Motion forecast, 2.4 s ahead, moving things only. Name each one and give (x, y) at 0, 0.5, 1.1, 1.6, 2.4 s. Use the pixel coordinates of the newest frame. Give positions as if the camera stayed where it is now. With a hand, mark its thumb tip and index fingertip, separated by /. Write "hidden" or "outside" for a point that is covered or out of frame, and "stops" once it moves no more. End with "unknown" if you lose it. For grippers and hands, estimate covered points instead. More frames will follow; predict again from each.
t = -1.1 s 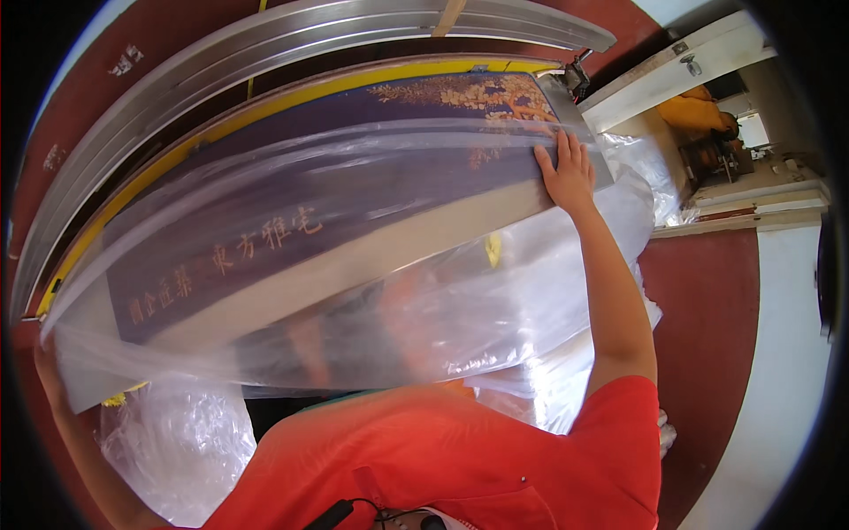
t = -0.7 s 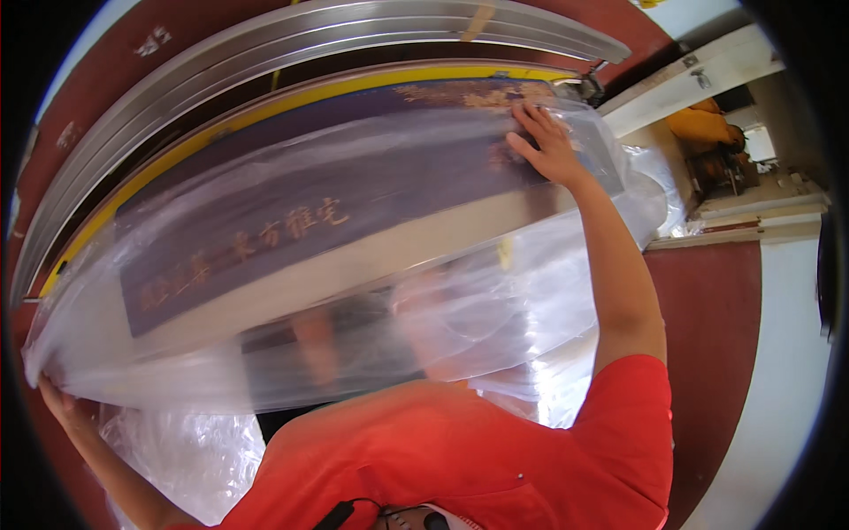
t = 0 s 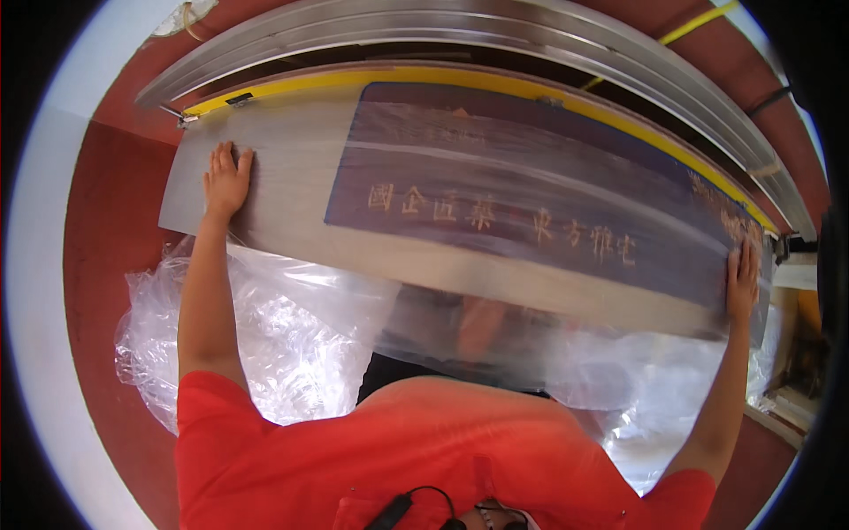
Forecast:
translucent plastic sheet: (458, 245) (542, 265) (496, 221) (569, 321) hidden
translucent plastic sheet: (657, 417) (657, 417) (617, 463) (628, 501) (436, 249)
left hand: (248, 150)/(227, 140) (346, 165)/(352, 130) (292, 106)/(299, 80) (569, 228)/(597, 200) (58, 223)/(66, 195)
right hand: (738, 269)/(748, 250) (679, 439)/(683, 443) (573, 492)/(574, 491) (639, 468)/(635, 475) (752, 226)/(741, 259)

